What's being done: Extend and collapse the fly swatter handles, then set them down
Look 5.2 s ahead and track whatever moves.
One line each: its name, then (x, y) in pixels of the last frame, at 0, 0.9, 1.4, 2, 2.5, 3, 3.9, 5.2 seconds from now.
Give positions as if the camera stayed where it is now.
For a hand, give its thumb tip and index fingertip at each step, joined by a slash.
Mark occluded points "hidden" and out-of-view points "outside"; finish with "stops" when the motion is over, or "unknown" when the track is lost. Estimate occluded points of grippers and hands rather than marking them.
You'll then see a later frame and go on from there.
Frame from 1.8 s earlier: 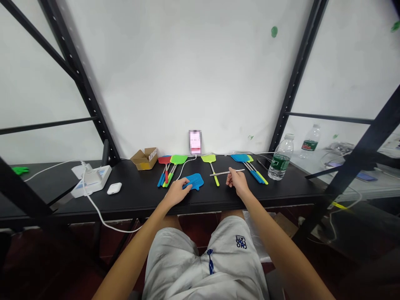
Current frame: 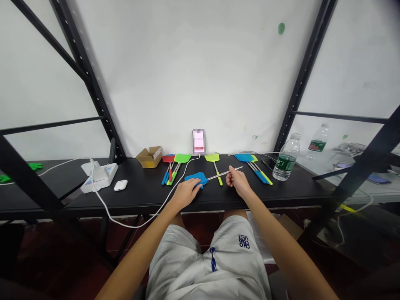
blue fly swatter head: (197, 178) (195, 177) (195, 177) (193, 177) (214, 167) (229, 158) stops
telescopic metal handle with blue grip: (219, 175) (214, 178) (206, 179) (182, 171) (193, 174) (199, 181) stops
left hand: (201, 186)/(202, 185) (203, 187)/(204, 187) (202, 186)/(203, 184) (183, 172)/(185, 176) (194, 177)/(192, 186) (201, 182)/(201, 188) (202, 184)/(202, 189) (202, 184)/(200, 191)
right hand: (230, 166)/(228, 177) (224, 169)/(222, 180) (207, 178)/(207, 188) (187, 186)/(199, 177) (217, 168)/(219, 173) (228, 166)/(227, 170) (228, 167)/(228, 173) (226, 168)/(227, 174)

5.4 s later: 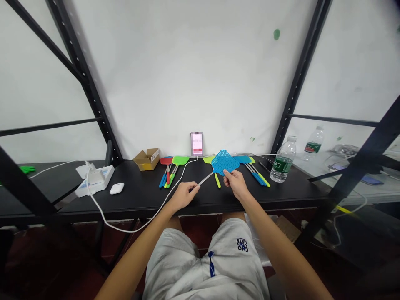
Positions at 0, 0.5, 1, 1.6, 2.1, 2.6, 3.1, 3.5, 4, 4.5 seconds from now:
blue fly swatter head: (224, 163) (224, 159) (230, 161) (234, 166) (236, 168) (232, 167) (230, 167) (231, 167) (237, 161) (236, 166)
left hand: (201, 187)/(198, 194) (201, 186)/(198, 193) (206, 188)/(204, 195) (207, 191)/(205, 199) (206, 191)/(203, 197) (205, 191)/(204, 198) (205, 193)/(202, 199) (204, 192)/(200, 199) stops
right hand: (223, 169)/(226, 177) (224, 167)/(223, 174) (219, 169)/(219, 180) (214, 173)/(218, 184) (215, 172)/(220, 183) (216, 173)/(216, 183) (217, 173)/(221, 183) (216, 174)/(222, 181) (225, 169)/(233, 177) (227, 166)/(219, 175)

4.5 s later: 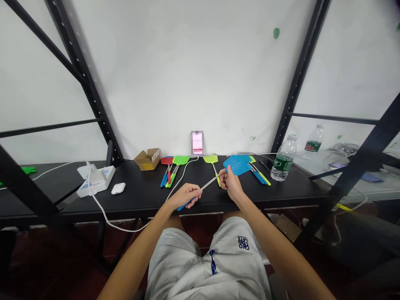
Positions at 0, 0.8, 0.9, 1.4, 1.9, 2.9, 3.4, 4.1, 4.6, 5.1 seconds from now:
blue fly swatter head: (237, 165) (234, 168) (233, 167) (231, 167) (231, 168) (233, 165) (229, 163) (232, 167) (233, 167) (239, 162)
right hand: (228, 166)/(221, 175) (223, 169)/(214, 174) (223, 170)/(214, 175) (222, 171)/(212, 176) (225, 168)/(216, 174) (224, 170)/(214, 175) (218, 172)/(221, 180) (217, 173)/(224, 181) (218, 173)/(226, 180) (228, 165)/(227, 174)

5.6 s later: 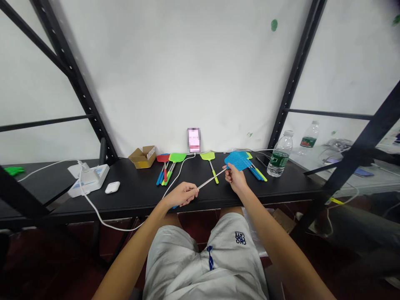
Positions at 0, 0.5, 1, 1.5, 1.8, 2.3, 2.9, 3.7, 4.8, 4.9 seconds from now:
blue fly swatter head: (238, 161) (228, 164) (227, 163) (230, 162) (228, 163) (226, 161) (217, 153) stops
telescopic metal handle with blue grip: (199, 187) (198, 188) (197, 188) (201, 187) (201, 187) (203, 185) (226, 169) (222, 169) stops
left hand: (200, 190)/(196, 197) (201, 189)/(198, 195) (201, 188)/(200, 194) (203, 191)/(203, 194) (203, 191)/(204, 194) (205, 188)/(204, 190) stops
right hand: (228, 163)/(225, 168) (217, 168)/(213, 174) (213, 170)/(209, 176) (216, 168)/(213, 175) (214, 169)/(211, 176) (206, 175)/(206, 180) (218, 158)/(221, 164) (246, 166)/(254, 163) (253, 165)/(254, 164) (254, 164)/(254, 164)

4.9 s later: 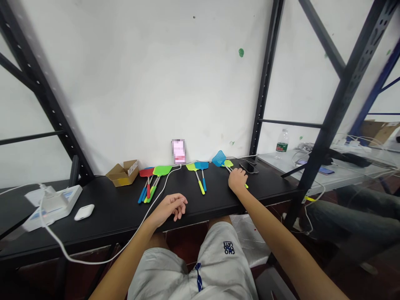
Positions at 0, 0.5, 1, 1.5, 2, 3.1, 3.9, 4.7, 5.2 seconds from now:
blue fly swatter head: (219, 158) (183, 147) (150, 170) (159, 174) (170, 169) (202, 176) (209, 178) (174, 192) (174, 192)
telescopic metal handle with blue grip: (229, 171) (204, 171) (179, 209) (174, 222) (168, 221) (171, 229) (167, 225) (172, 219) (175, 209)
left hand: (186, 198)/(187, 204) (184, 197)/(187, 197) (166, 182)/(170, 185) (169, 185)/(169, 191) (172, 184)/(173, 190) (191, 195)/(188, 207) (177, 187)/(178, 196) (169, 185)/(170, 191) (171, 187)/(173, 189)
right hand: (235, 173)/(236, 173) (205, 175)/(205, 179) (175, 205)/(175, 210) (167, 212)/(165, 216) (169, 210)/(169, 221) (192, 181)/(184, 187) (206, 177)/(209, 183) (179, 196)/(181, 203) (171, 214)/(176, 221)

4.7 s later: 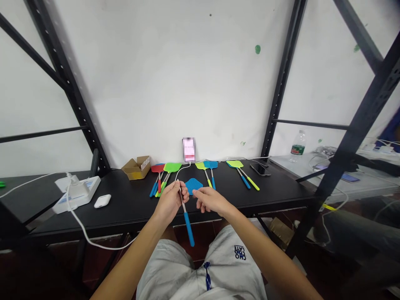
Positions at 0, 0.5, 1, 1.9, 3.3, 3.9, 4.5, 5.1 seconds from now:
telescopic metal handle with blue grip: (186, 213) (189, 204) (186, 190) (175, 186) (186, 189) (174, 194) (188, 198) (182, 197)
left hand: (183, 180)/(184, 187) (186, 182)/(187, 184) (183, 182)/(183, 184) (162, 175)/(164, 175) (188, 184)/(190, 188) (183, 184)/(183, 191) (195, 196)/(191, 206) (189, 193)/(186, 203)
right hand: (192, 192)/(194, 199) (185, 208)/(189, 216) (190, 198)/(192, 204) (193, 198)/(191, 201) (188, 194)/(190, 201) (189, 197)/(189, 194) (199, 180)/(198, 190) (198, 182)/(193, 186)

